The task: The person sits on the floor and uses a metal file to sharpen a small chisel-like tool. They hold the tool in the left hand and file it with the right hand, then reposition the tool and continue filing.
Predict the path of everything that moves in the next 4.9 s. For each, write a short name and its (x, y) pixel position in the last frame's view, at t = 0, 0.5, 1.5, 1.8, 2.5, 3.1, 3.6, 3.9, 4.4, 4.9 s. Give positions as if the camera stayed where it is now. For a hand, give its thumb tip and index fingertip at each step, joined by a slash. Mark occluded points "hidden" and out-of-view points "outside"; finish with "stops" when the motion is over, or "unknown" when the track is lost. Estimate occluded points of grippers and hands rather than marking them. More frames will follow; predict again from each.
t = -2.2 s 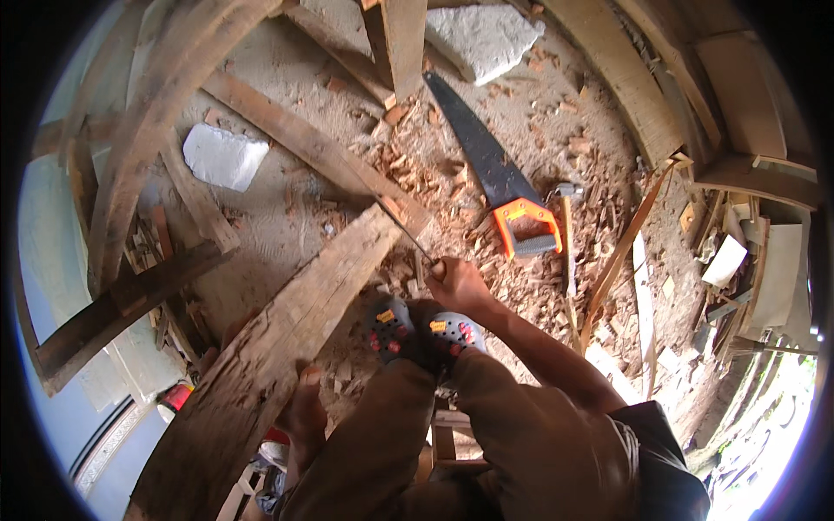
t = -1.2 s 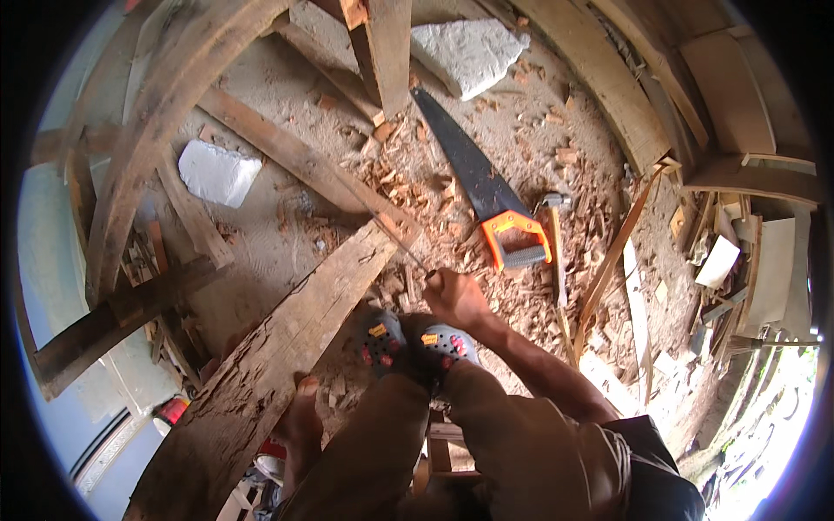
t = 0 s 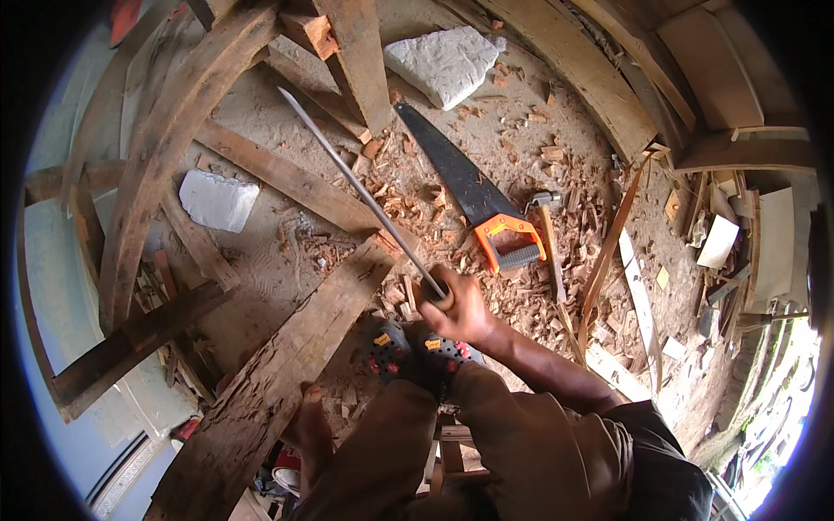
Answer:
machete with wooden handle: (375, 206) (399, 193) (385, 242) (375, 232) (361, 205) (396, 243) (401, 255) (384, 198) (380, 195) (380, 238)
weathered wooden plank with notched ends: (280, 365) (283, 366) (245, 345) (226, 342) (224, 344) (217, 341) (229, 350) stops
left hand: (307, 388)/(256, 371) (313, 393)/(260, 376) (254, 363)/(225, 350) (253, 346)/(222, 326) (253, 338)/(212, 319) (266, 341)/(218, 317) (279, 347)/(215, 325) (281, 352)/(221, 330) (274, 348)/(214, 327) (275, 345)/(231, 323)
right hand: (423, 303)/(427, 289) (429, 302)/(433, 295) (422, 293)/(439, 296) (408, 282)/(418, 282) (403, 272)/(420, 278) (417, 283)/(426, 290) (426, 291)/(435, 290) (420, 293)/(426, 291) (420, 295)/(422, 290) (420, 287)/(427, 286)

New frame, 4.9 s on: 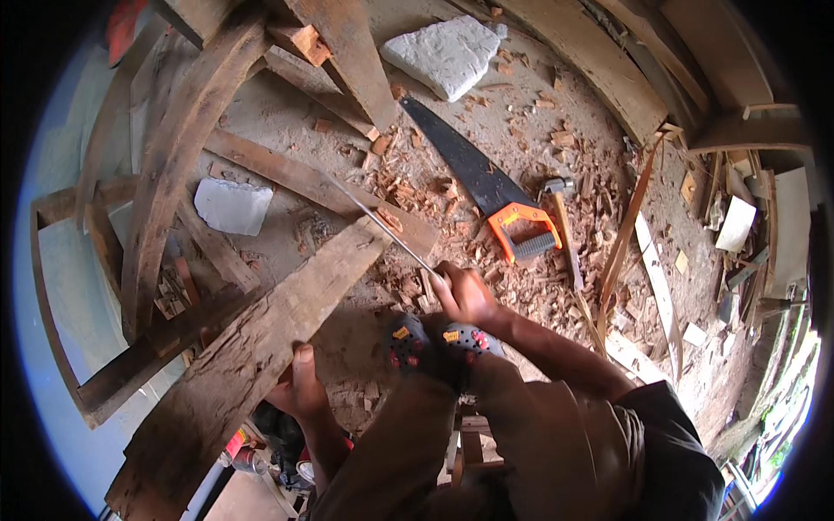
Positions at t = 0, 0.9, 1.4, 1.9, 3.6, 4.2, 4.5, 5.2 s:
machete with wooden handle: (391, 236) (401, 248) (402, 236) (406, 238) (423, 239) (396, 223) (424, 245) (434, 244)
weathered wooden plank with notched ends: (252, 349) (257, 349) (267, 345) (266, 356) (287, 332) (290, 345) stops
left hand: (292, 346)/(250, 327) (284, 361)/(255, 344) (283, 361)/(267, 342) (304, 352)/(240, 335) (293, 365)/(264, 343) (312, 373)/(222, 361) (313, 361)/(255, 340) (321, 358)/(235, 345)
right hand: (433, 281)/(441, 280) (427, 287)/(438, 280) (438, 287)/(447, 277) (438, 272)/(454, 289) (453, 285)/(463, 289) (445, 276)/(456, 289) (453, 293)/(458, 280) (461, 285)/(467, 281)

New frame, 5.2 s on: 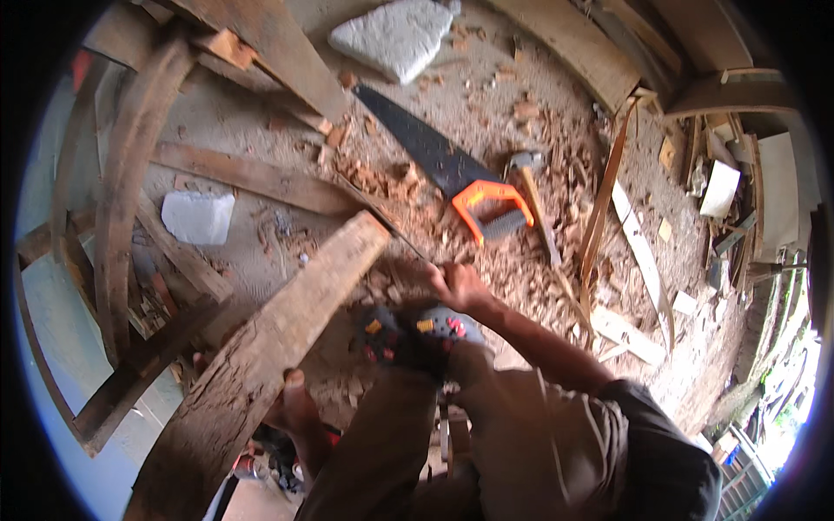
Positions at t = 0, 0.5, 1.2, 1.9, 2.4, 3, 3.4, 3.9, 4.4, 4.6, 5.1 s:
machete with wooden handle: (399, 234) (410, 236) (351, 255) (415, 205) (411, 202) (412, 200) (513, 120) hidden hidden hidden outside
weathered wooden plank with notched ends: (254, 354) (258, 343) (272, 342) (271, 326) (299, 312) (322, 331) (345, 313) (268, 499) (239, 518) outside outside
left hand: (284, 367)/(204, 362) (282, 362)/(217, 348) (258, 393)/(251, 393) (232, 389)/(223, 368) (237, 386)/(246, 353) (273, 396)/(271, 364) (288, 334)/(283, 306) (201, 504)/(191, 451) outside/(189, 517) outside outside
right hand: (430, 275)/(437, 269) (440, 274)/(449, 280) (410, 296)/(424, 295) (434, 248)/(442, 280) (405, 262)/(422, 276) (394, 257)/(386, 260) (448, 362)/(411, 272) (265, 513)/(211, 455) outside unknown

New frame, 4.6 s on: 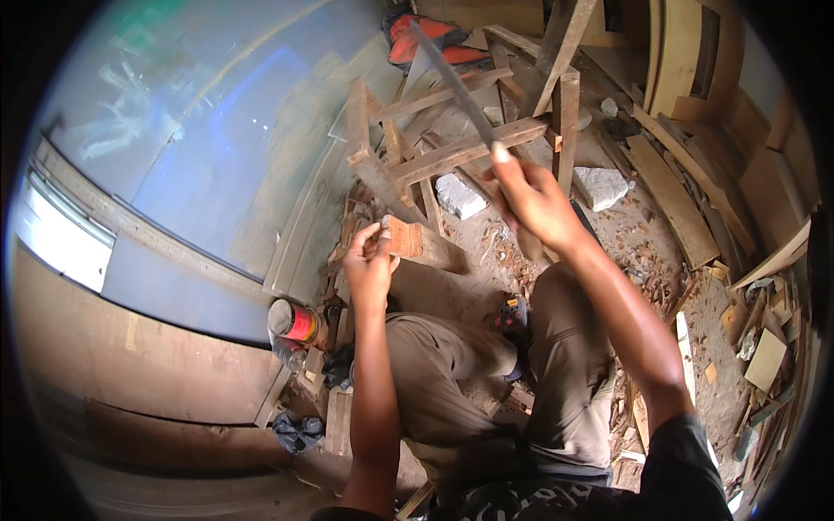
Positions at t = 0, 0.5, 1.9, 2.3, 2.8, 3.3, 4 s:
machete with wooden handle: (469, 107) (465, 292) (429, 271) (429, 287) (421, 306) (402, 291) (396, 301)
weathered wooden plank with notched ends: (425, 246) (424, 295) (444, 299) (452, 297) (449, 295) (453, 297) (446, 301)
left hand: (387, 232)/(383, 226) (398, 311)/(387, 300) (430, 329)/(418, 314) (436, 331)/(422, 316) (432, 329)/(418, 315) (436, 335)/(422, 322) (425, 335)/(413, 321)
right hand: (495, 154)/(489, 185) (483, 358)/(478, 359) (474, 359)/(478, 345) (474, 359)/(481, 348) (469, 359)/(480, 353) (474, 362)/(481, 352) (467, 361)/(473, 353)

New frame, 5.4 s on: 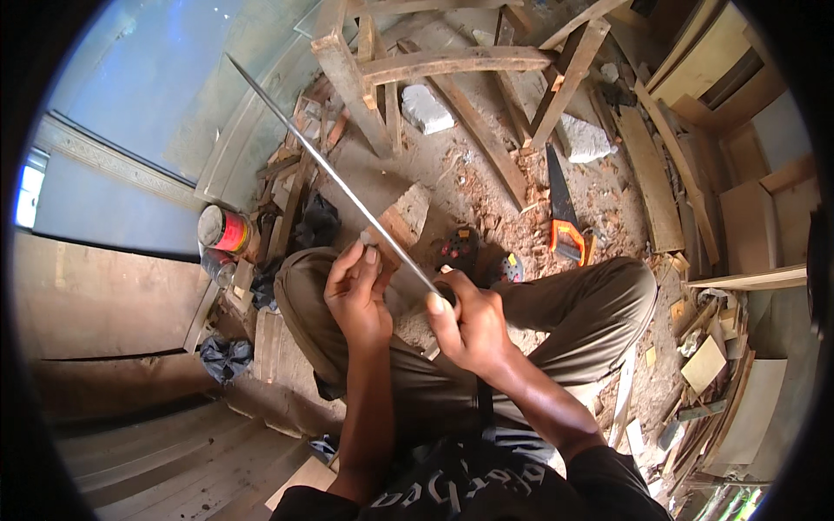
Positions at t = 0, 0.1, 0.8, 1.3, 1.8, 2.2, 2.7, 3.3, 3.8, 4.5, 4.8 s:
machete with wooden handle: (358, 206) (380, 221) (376, 224) (374, 221) (340, 227) (371, 239) (335, 262) (360, 245) (332, 250) (363, 269) (407, 206)
weathered wooden plank with notched ends: (400, 221) (403, 221) (405, 220) (399, 224) (390, 216) (400, 222) (396, 238) (404, 238) (398, 232) (396, 232) (385, 222)
left hand: (368, 255)/(356, 241) (370, 255)/(358, 241) (370, 256)/(357, 244) (365, 274)/(354, 263) (350, 257)/(339, 248) (358, 268)/(349, 258) (358, 291)/(344, 280) (372, 289)/(358, 279) (365, 289)/(351, 276) (363, 290)/(344, 274) (349, 251)/(334, 229)
right hand: (427, 294)/(435, 285) (427, 286)/(438, 286) (421, 292)/(434, 294) (427, 290)/(437, 287) (417, 304)/(426, 296) (418, 297)/(428, 293) (407, 322)/(425, 313) (423, 296)/(438, 291) (425, 314)/(433, 303) (422, 310)/(432, 294) (443, 266)/(449, 285)

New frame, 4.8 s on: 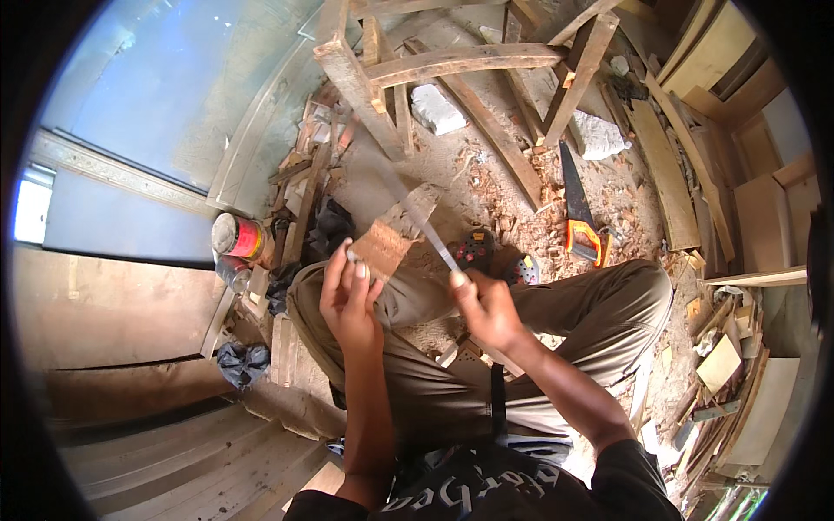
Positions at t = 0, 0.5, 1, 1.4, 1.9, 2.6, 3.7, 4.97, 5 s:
machete with wooden handle: (417, 218) (501, 214) (518, 222) (503, 221) (509, 216) (515, 213) (432, 213) (388, 267) (387, 268)
weathered wooden plank with notched ends: (395, 234) (383, 176) (381, 167) (373, 180) (388, 174) (440, 168) (427, 186) (416, 243) (415, 242)
left hand: (359, 266)/(344, 243) (343, 174)/(331, 146) (310, 147)/(316, 128) (271, 139)/(304, 145) (291, 115)/(315, 138) (368, 95)/(385, 91) (372, 154)/(382, 168) (361, 274)/(367, 269) (362, 272)/(367, 267)
right hand: (455, 278)/(462, 295) (497, 246)/(498, 268) (509, 248)/(511, 264) (498, 252)/(501, 257) (499, 245)/(506, 264) (505, 248)/(508, 263) (440, 287)/(447, 290) (437, 335)/(443, 314) (440, 332)/(446, 312)

